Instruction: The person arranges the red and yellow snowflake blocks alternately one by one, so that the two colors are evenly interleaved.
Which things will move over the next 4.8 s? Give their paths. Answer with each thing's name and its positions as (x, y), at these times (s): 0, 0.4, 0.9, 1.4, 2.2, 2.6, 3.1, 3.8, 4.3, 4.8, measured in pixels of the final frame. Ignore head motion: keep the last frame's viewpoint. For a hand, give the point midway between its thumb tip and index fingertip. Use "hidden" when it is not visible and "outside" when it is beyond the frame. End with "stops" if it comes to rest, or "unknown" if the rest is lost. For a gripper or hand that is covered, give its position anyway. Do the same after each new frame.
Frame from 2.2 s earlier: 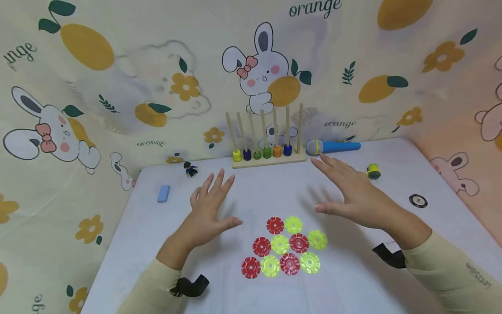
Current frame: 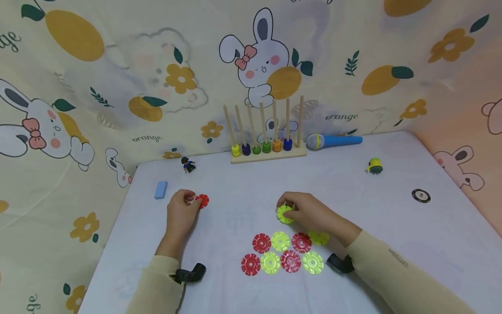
yellow snowflake disc: (285, 214) (249, 200) (236, 195) (226, 189) (219, 193) stops
left hand: (202, 197) (211, 202) (214, 201) (214, 201) (216, 200) (216, 200) (216, 200) (227, 204) (227, 204) unknown
right hand: (284, 211) (255, 198) (244, 205) (234, 198) (226, 206) unknown

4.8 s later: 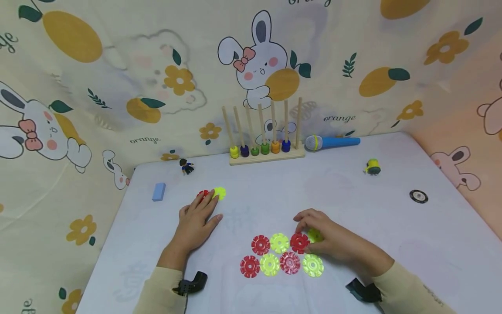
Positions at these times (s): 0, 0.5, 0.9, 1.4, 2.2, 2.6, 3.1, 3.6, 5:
red snowflake disc: (300, 243) (300, 227) (287, 210) (264, 201) (237, 192) (236, 191) stops
right hand: (303, 241) (304, 221) (291, 205) (268, 205) (240, 208) unknown

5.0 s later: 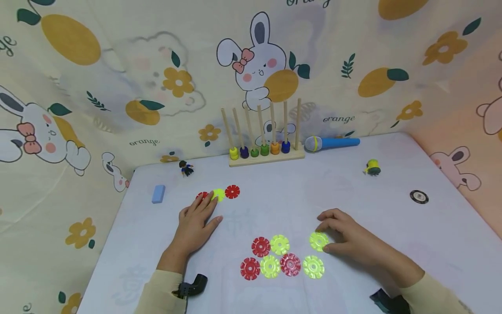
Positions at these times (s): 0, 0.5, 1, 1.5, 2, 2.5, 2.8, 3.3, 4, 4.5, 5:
yellow snowflake disc: (319, 241) (295, 218) (255, 189) (250, 186) stops
red snowflake disc: (260, 247) (260, 247) (260, 247) (260, 247) (260, 247) (260, 247) (260, 247) (261, 247) (273, 222) (277, 187) (273, 186)
right hand: (323, 239) (297, 214) (261, 190) (254, 198) (247, 200) (251, 193) (264, 209) (265, 245) (277, 216) (283, 187) (278, 200)

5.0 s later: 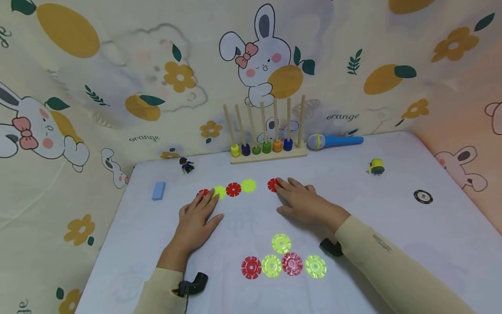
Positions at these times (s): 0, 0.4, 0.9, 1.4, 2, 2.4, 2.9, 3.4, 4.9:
red snowflake disc: (275, 185) (265, 181) stops
yellow snowflake disc: (282, 243) (282, 243) (282, 243) (282, 243) (282, 243) (282, 243) (283, 244) (292, 208) (278, 179)
right hand: (280, 198) (270, 196) (268, 197) (269, 198) (273, 197) (289, 225) (289, 240) (299, 203) (279, 193)

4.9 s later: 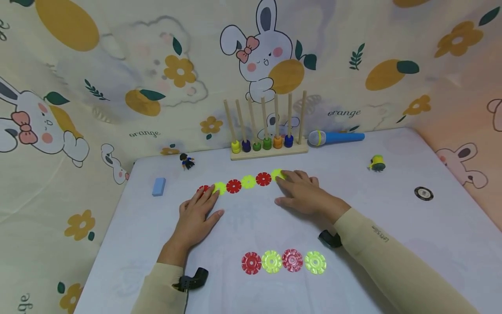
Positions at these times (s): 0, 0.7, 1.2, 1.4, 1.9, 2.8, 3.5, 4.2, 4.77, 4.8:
red snowflake disc: (293, 260) (293, 260) (293, 260) (295, 264) (303, 198) (297, 172) stops
right hand: (280, 190) (311, 203) (299, 261) (298, 264) (311, 198) (299, 185) (293, 184) (292, 184) (313, 198) (315, 201)

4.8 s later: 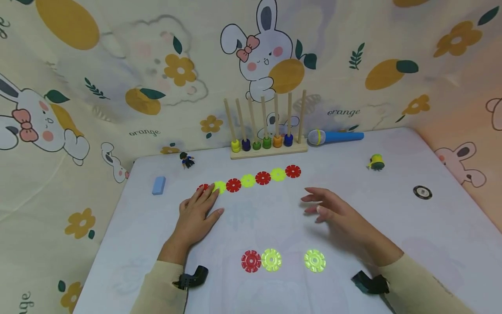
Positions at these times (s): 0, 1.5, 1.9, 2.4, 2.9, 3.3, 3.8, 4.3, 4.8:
yellow snowflake disc: (315, 261) (318, 177) (311, 168) stops
right hand: (314, 200) (327, 175) (314, 181) (309, 178) (309, 180) (308, 181) (309, 182) (309, 172) (268, 212)

